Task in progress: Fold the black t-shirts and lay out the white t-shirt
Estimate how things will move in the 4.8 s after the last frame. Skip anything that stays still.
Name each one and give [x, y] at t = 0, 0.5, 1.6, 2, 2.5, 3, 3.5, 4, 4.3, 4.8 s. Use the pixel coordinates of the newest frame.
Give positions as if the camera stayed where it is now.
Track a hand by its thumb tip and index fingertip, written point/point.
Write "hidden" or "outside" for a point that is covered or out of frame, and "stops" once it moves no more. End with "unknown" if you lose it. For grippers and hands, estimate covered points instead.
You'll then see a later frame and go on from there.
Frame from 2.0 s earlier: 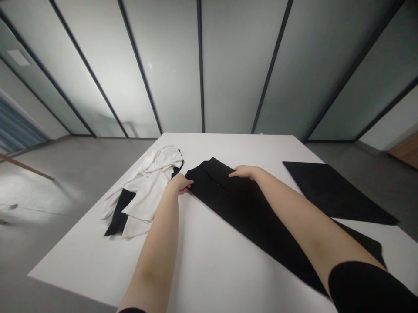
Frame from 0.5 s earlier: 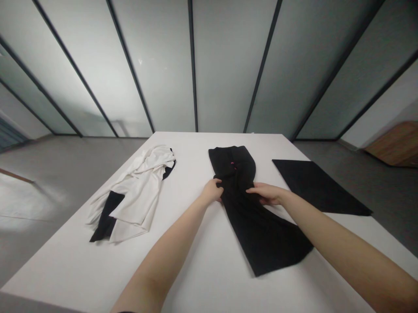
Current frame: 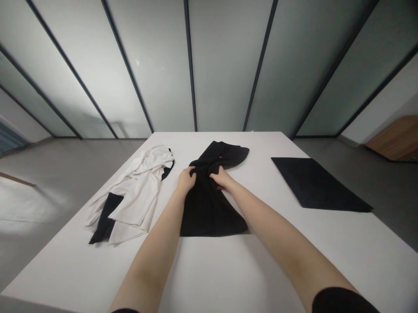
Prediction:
black t-shirt: [208, 184] [214, 190] [220, 211] [220, 210] [234, 212] [231, 217] stops
left hand: [194, 174]/[195, 167] [204, 184]/[201, 173] [196, 213]/[193, 214] [204, 212]/[198, 196] [236, 273]/[236, 228] [238, 280]/[247, 249] [228, 225]/[223, 203] [204, 153]/[201, 154] [219, 165]/[219, 164] [194, 201]/[198, 193]
right hand: [208, 176]/[211, 167] [230, 200]/[230, 202] [248, 205]/[246, 206] [245, 214]/[242, 201] [260, 211]/[255, 208] [223, 192]/[224, 180] [221, 190]/[223, 178] [221, 190]/[223, 178] [222, 190]/[223, 178] [221, 191]/[221, 181]

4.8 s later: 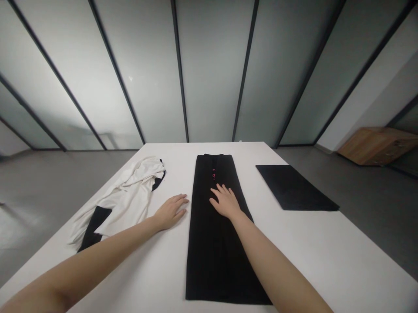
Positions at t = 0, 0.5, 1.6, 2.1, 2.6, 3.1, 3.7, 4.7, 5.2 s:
black t-shirt: [218, 219] [218, 219] [218, 225] [216, 230] [219, 229] [218, 227] [219, 228] [220, 231] [221, 232]
left hand: [185, 210]/[189, 202] [193, 202]/[193, 197] [192, 215]/[195, 215] [198, 204]/[196, 201] [193, 182]/[192, 182] [187, 175]/[192, 177] [184, 173]/[191, 175] [199, 178]/[199, 179] [192, 179]/[190, 174]
right hand: [211, 199]/[211, 189] [216, 197]/[213, 189] [204, 220]/[206, 203] [206, 226]/[202, 215] [229, 182]/[227, 177] unknown

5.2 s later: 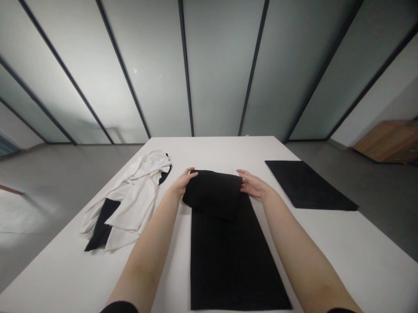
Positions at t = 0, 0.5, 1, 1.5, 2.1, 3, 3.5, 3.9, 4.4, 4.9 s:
black t-shirt: [227, 228] [228, 225] [227, 226] [227, 228] [228, 230] [218, 205] [220, 207] [221, 211] [220, 212] [217, 211]
right hand: [237, 175]/[237, 173] [234, 175]/[240, 167] [239, 178]/[238, 181] [237, 192]/[234, 190] [234, 190]/[231, 191] [224, 170]/[223, 169] [239, 208]/[235, 204] [247, 222]/[243, 219] [247, 227]/[257, 233] [228, 222]/[223, 213]

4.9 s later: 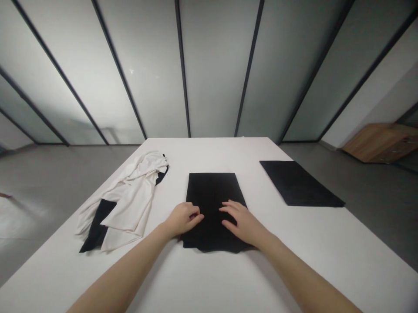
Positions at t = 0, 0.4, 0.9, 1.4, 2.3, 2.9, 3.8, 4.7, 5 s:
black t-shirt: [214, 210] [214, 210] [214, 210] [214, 210] [217, 211] [217, 211] [214, 211] [222, 253] [223, 254]
left hand: [203, 215]/[195, 220] [217, 196]/[208, 198] [232, 169]/[230, 170] [184, 205]/[189, 196] [189, 221]/[193, 218] [190, 247]/[190, 236] [194, 227]/[197, 215] [180, 251]/[187, 247] [211, 216]/[214, 204]
right hand: [224, 220]/[219, 212] [221, 227]/[215, 213] [222, 226]/[215, 213] [222, 226]/[217, 216] [244, 211]/[244, 203] [241, 223]/[246, 218] [229, 216]/[229, 205] [250, 235]/[245, 242] [218, 215]/[210, 203]

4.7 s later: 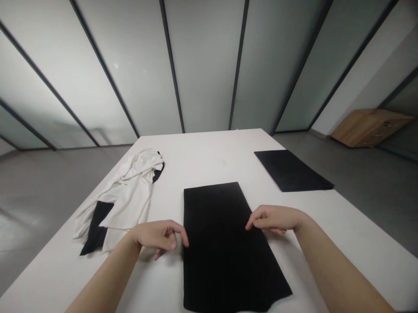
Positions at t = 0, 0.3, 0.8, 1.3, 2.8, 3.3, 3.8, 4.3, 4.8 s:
black t-shirt: [223, 242] [224, 243] [224, 243] [224, 243] [220, 232] [220, 234] [210, 207] [211, 192] [219, 189]
left hand: [182, 243]/[189, 240] [210, 208]/[212, 196] [210, 198]/[205, 186] [186, 191]/[183, 195] [186, 183]/[186, 187] [194, 193]/[192, 185] [180, 183]/[178, 178] [182, 184]/[177, 178] [173, 178]/[177, 180]
right hand: [248, 223]/[245, 230] [217, 207]/[208, 196] [213, 198]/[212, 186] [233, 185]/[238, 187] [232, 183]/[230, 180] [234, 197]/[227, 189] [238, 195]/[231, 185] [239, 183]/[239, 178] [239, 186]/[235, 186]

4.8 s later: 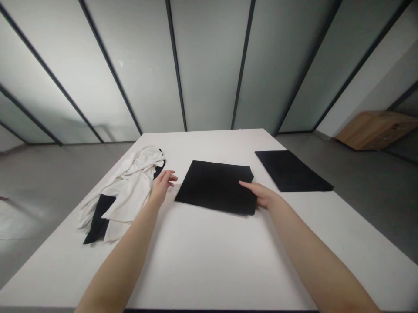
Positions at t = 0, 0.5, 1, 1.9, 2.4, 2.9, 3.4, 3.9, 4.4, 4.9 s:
black t-shirt: [217, 186] [220, 195] [214, 227] [254, 141] [294, 168] [300, 174] [287, 169] stops
left hand: [173, 174]/[177, 176] [206, 222]/[202, 205] [222, 198]/[214, 185] [248, 234]/[251, 213] [239, 216]/[239, 206] [237, 216]/[238, 204] [237, 218]/[238, 206] [222, 201]/[222, 193] [208, 159]/[209, 158] [242, 165]/[239, 163]
right hand: [238, 184]/[234, 184] [239, 192]/[234, 188] [231, 189]/[225, 198] [273, 132]/[259, 133] [300, 171]/[293, 165] [311, 178]/[334, 172] [271, 180]/[274, 172] [262, 177]/[264, 170] stops

